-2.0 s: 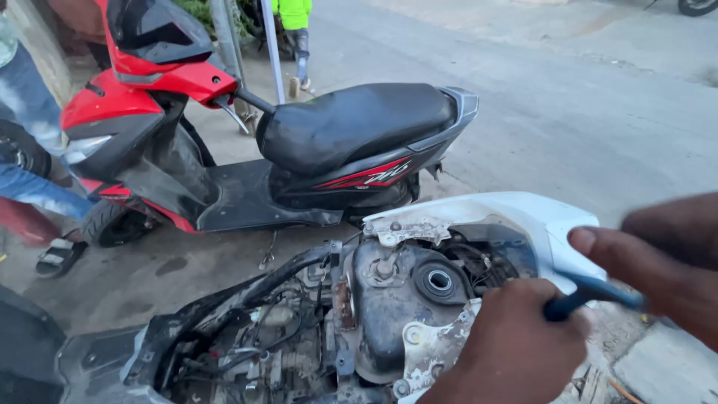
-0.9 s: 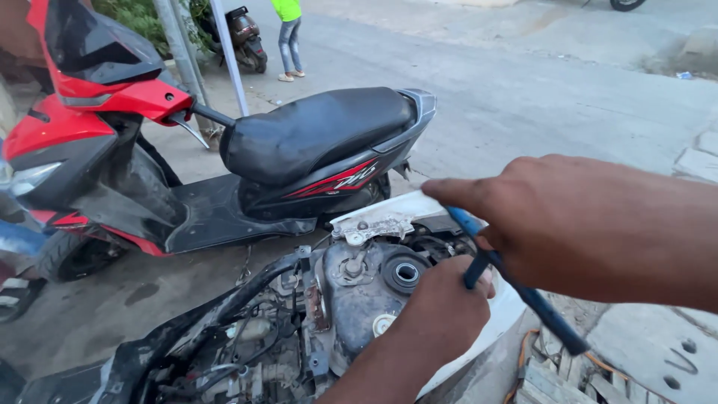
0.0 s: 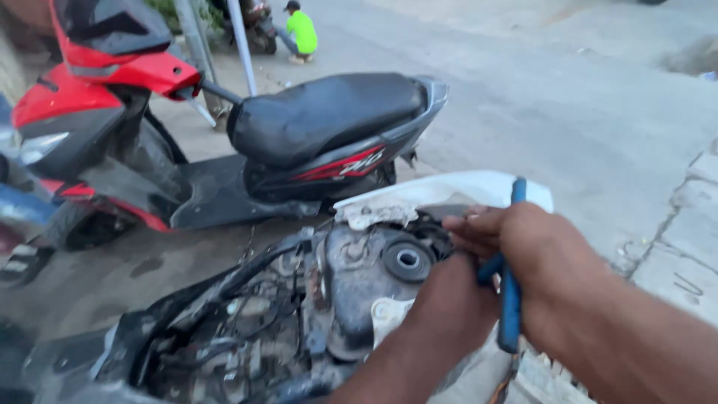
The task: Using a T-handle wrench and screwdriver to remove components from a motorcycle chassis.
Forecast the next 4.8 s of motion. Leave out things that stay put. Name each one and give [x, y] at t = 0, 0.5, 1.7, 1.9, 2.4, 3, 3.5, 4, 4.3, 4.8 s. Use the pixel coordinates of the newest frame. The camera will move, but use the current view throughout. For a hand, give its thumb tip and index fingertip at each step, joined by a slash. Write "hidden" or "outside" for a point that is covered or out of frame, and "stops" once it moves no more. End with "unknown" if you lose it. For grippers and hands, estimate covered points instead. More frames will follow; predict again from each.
blue T-handle wrench: [500, 267] [376, 160] [311, 168] [299, 153] [272, 167] [253, 125] [264, 179] [218, 172] [265, 201] [261, 196]
left hand: [505, 295]/[495, 282] [377, 188]/[391, 203] [325, 190]/[334, 193] [328, 185]/[330, 183] [269, 145]/[277, 145] [322, 175]/[280, 130] [229, 156]/[228, 165] [344, 194]/[344, 173] [241, 194]/[242, 198] [303, 168]/[290, 156]
right hand: [476, 217]/[453, 222] [372, 198]/[398, 205] [311, 180]/[326, 179] [302, 178]/[313, 177] [278, 180]/[293, 177] [272, 159]/[270, 142] [268, 197]/[262, 180] [251, 178]/[233, 171] [261, 217]/[280, 216] [231, 210]/[220, 194]

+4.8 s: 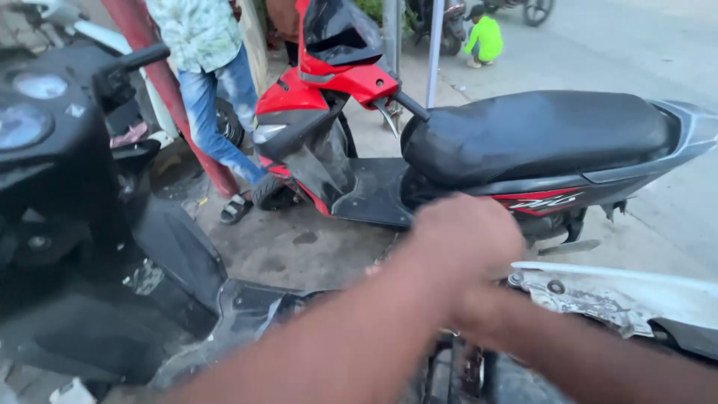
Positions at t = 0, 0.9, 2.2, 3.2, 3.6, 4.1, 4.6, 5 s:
blue T-handle wrench: [440, 257] [445, 257] [489, 286] [539, 268] [513, 287] [501, 272] [516, 273] [510, 269]
left hand: [501, 241]/[483, 215] [428, 267]/[415, 251] [518, 310]/[519, 278] [512, 310]/[502, 296] [517, 312]/[502, 298] [517, 304]/[507, 295] [522, 311]/[511, 305] [512, 306]/[504, 293]
right hand: [410, 270]/[398, 243] [441, 270]/[394, 215] [493, 259]/[481, 253] [509, 256]/[502, 236] [540, 279]/[500, 245] [526, 246]/[498, 239] [499, 220]/[505, 198] [545, 248]/[479, 234]

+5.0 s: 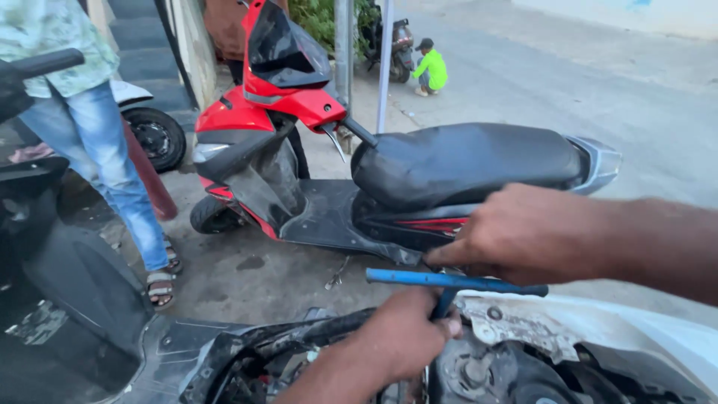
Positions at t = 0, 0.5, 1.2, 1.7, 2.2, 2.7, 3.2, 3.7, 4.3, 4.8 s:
blue T-handle wrench: [451, 287] [424, 276] [436, 281] [427, 288] [429, 288] [430, 285] [462, 314] [444, 284] hidden hidden
left hand: [454, 325]/[448, 312] [460, 307]/[448, 312] [444, 308]/[432, 303] [436, 307]/[426, 309] [430, 310]/[427, 301] [428, 320]/[429, 312] [435, 320]/[440, 314] [437, 308]/[428, 294] [464, 205]/[384, 213] [432, 243]/[403, 250]
right hand: [480, 266]/[420, 253] [430, 298]/[501, 269] [447, 273]/[387, 251] [431, 305]/[377, 276] [422, 309]/[374, 267] [420, 307]/[378, 261] [419, 322]/[426, 284] [402, 281]/[425, 275] [379, 293]/[366, 241] [406, 267]/[413, 267]

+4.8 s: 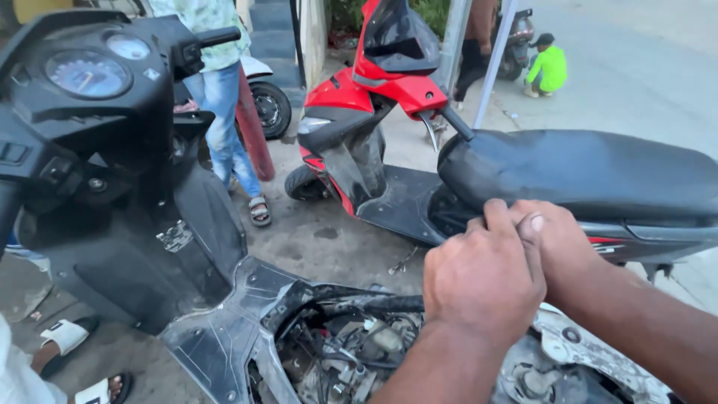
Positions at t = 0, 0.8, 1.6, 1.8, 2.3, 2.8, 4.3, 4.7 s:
blue T-handle wrench: hidden hidden [513, 290] [516, 299] [496, 325] [499, 391] [533, 358] [515, 373]
left hand: [540, 224]/[503, 227] [564, 251]/[507, 267] [492, 215]/[480, 222] [493, 224]/[484, 216] [475, 284]/[496, 284] unknown
right hand: [494, 249]/[502, 250] [546, 295]/[554, 287] [519, 257]/[547, 246] [517, 256]/[542, 244] [545, 354]/[557, 356] outside/[493, 393] [522, 399]/outside outside

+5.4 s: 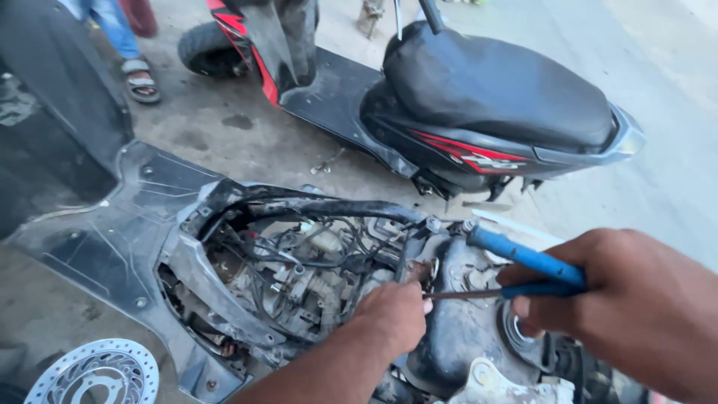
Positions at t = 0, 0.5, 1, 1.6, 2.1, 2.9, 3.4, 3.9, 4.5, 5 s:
blue T-handle wrench: [533, 285] [554, 254] [576, 253] [473, 229] [468, 188] [507, 216] [473, 208] [522, 223] [516, 226] [510, 228]
left hand: [424, 307]/[411, 306] [389, 311]/[394, 279] [418, 332]/[382, 281] [426, 289]/[400, 294] [421, 313]/[398, 296] [429, 109]/[427, 142] [469, 96]/[452, 117] [542, 140]/[535, 153] [601, 120]/[507, 155] [578, 106]/[527, 113]
right hand: [518, 319]/[508, 299] [557, 295]/[542, 283] [580, 293]/[563, 276] [520, 248]/[520, 243] [512, 235]/[521, 239] [514, 250]/[464, 258] [440, 202]/[444, 247] [470, 205]/[462, 248] [510, 179]/[529, 141] [538, 160]/[551, 150]

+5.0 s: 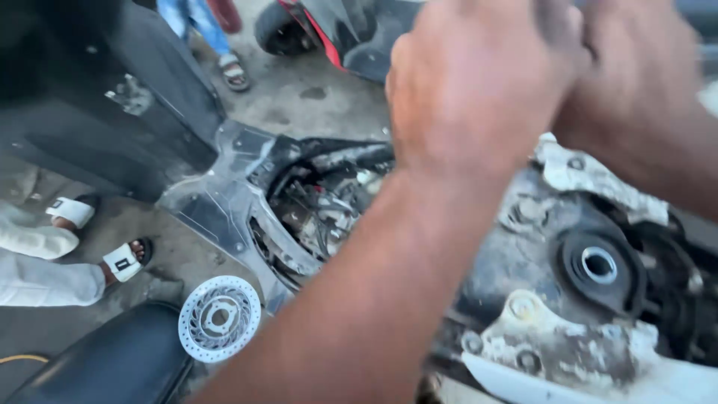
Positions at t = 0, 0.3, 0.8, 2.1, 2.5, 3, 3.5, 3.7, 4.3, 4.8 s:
blue T-handle wrench: [521, 166] [512, 168] [529, 134] [464, 183] [473, 142] [497, 144] [492, 162] [513, 159] [482, 170] [517, 145]
left hand: outside/[518, 23] [492, 81]/[472, 98] [445, 1]/[435, 21] [535, 36]/[526, 58] [453, 73]/[448, 71] [517, 35]/[471, 163] [599, 142]/[462, 190] [614, 168]/[478, 213] [557, 197]/[412, 223] [560, 158]/[478, 166]
right hand: [565, 80]/[591, 65] [515, 145]/[538, 128] [518, 113]/[601, 124] [475, 186]/[465, 186] [444, 141]/[427, 139] [483, 186]/[526, 153] [497, 188]/[506, 149] [499, 200]/[499, 155] [419, 189]/[421, 102] [513, 123]/[511, 148]

